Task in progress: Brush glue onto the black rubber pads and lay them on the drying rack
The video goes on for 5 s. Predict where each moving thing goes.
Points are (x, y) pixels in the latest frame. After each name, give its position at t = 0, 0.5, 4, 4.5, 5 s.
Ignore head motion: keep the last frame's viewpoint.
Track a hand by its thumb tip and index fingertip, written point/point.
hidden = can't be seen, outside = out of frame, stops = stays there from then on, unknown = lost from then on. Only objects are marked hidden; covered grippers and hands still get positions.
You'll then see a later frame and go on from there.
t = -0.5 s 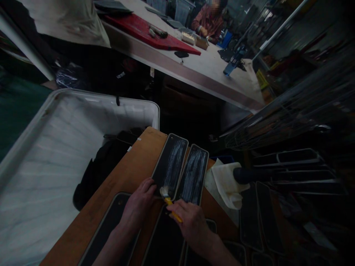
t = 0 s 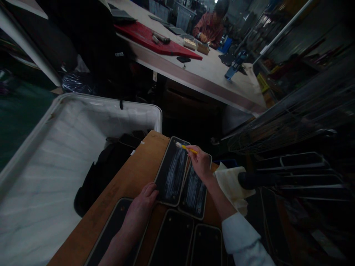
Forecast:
yellow-handled glue brush: (186, 149) (167, 199) (279, 242) (281, 245) (290, 253)
right hand: (188, 151)/(185, 148) (169, 206)/(164, 202) (297, 252)/(284, 245) (307, 259)/(289, 252) (303, 263)/(293, 252)

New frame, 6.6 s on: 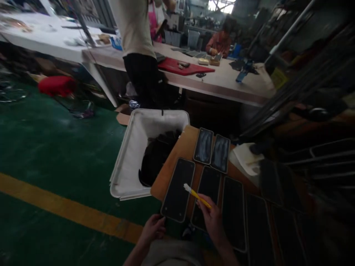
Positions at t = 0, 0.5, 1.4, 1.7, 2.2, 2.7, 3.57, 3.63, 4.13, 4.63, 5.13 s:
yellow-handled glue brush: (197, 196) (195, 173) (182, 225) (189, 190) (186, 171) (178, 207) (173, 200) (175, 198) (211, 189) (223, 189) (226, 215)
left hand: (166, 215)/(163, 217) (168, 211)/(165, 216) (168, 211)/(166, 216) (167, 210)/(165, 216) (165, 210)/(162, 216) (165, 210)/(162, 215) (163, 211)/(162, 214) (164, 211)/(163, 214) (175, 223)/(174, 224) unknown
right hand: (200, 202)/(198, 196) (196, 177)/(192, 173) (187, 231)/(180, 227) (191, 195)/(188, 191) (188, 175)/(184, 171) (181, 215)/(176, 210) (176, 210)/(171, 205) (176, 209)/(172, 204) (214, 197)/(210, 192) (225, 195)/(221, 190) (229, 222)/(223, 216)

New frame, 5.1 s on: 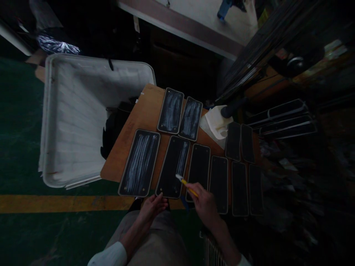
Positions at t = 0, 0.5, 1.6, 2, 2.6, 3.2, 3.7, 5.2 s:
yellow-handled glue brush: (187, 185) (180, 165) (167, 199) (174, 195) (219, 158) (217, 188) (213, 181) (213, 167)
left hand: (164, 193)/(162, 197) (165, 193)/(163, 197) (163, 195)/(163, 196) (164, 196)/(163, 197) (193, 202)/(188, 206) (189, 202)/(186, 204) stops
right hand: (189, 191)/(184, 186) (183, 172)/(177, 168) (171, 204)/(165, 201) (178, 199)/(173, 195) (221, 164)/(216, 159) (221, 193)/(216, 188) (218, 188)/(212, 183) (216, 173)/(211, 168)

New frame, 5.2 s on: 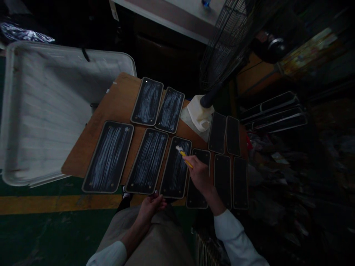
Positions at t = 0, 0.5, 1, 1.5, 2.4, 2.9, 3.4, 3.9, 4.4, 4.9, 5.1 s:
yellow-handled glue brush: (184, 157) (171, 196) (179, 202) (217, 162) (219, 175) (214, 215) (214, 163) (211, 208) (213, 161) (204, 206) (210, 192)
left hand: (164, 195)/(160, 196) (163, 195)/(160, 196) (162, 195)/(160, 196) (191, 208)/(191, 213) (193, 203)/(190, 206) stops
right hand: (187, 163)/(182, 159) (175, 204)/(169, 200) (182, 208)/(177, 203) (221, 168)/(215, 163) (224, 182)/(218, 175) (220, 224)/(213, 220) (216, 168)/(211, 163) (214, 212)/(209, 210) (215, 166)/(210, 162) (208, 212)/(202, 209) (213, 199)/(208, 195)

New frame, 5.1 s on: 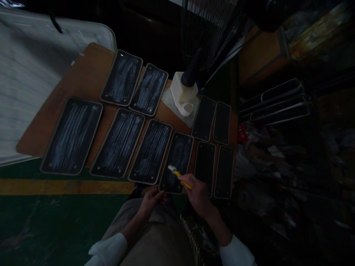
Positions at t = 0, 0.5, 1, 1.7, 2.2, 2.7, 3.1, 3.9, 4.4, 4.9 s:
yellow-handled glue brush: (180, 177) (173, 200) (224, 162) (221, 193) (227, 186) (219, 168) (220, 199) (212, 167) (219, 171) (216, 198)
left hand: (166, 191)/(164, 193) (165, 192)/(164, 194) (190, 203)/(188, 203) (203, 194)/(199, 198) unknown
right hand: (181, 184)/(176, 180) (177, 208)/(172, 203) (227, 170)/(223, 165) (226, 200)/(220, 197) (231, 187)/(226, 186) (220, 175)/(216, 172) (223, 203)/(219, 201) (214, 173)/(210, 170) (222, 179)/(217, 175) (221, 202)/(216, 200)

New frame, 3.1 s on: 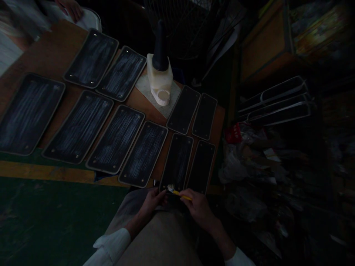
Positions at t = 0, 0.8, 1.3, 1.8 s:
yellow-handled glue brush: (179, 194) (178, 159) (182, 163) (176, 193)
right hand: (181, 199)/(178, 197) (178, 166)/(175, 163) (183, 172)/(179, 167) (179, 198)/(176, 195)

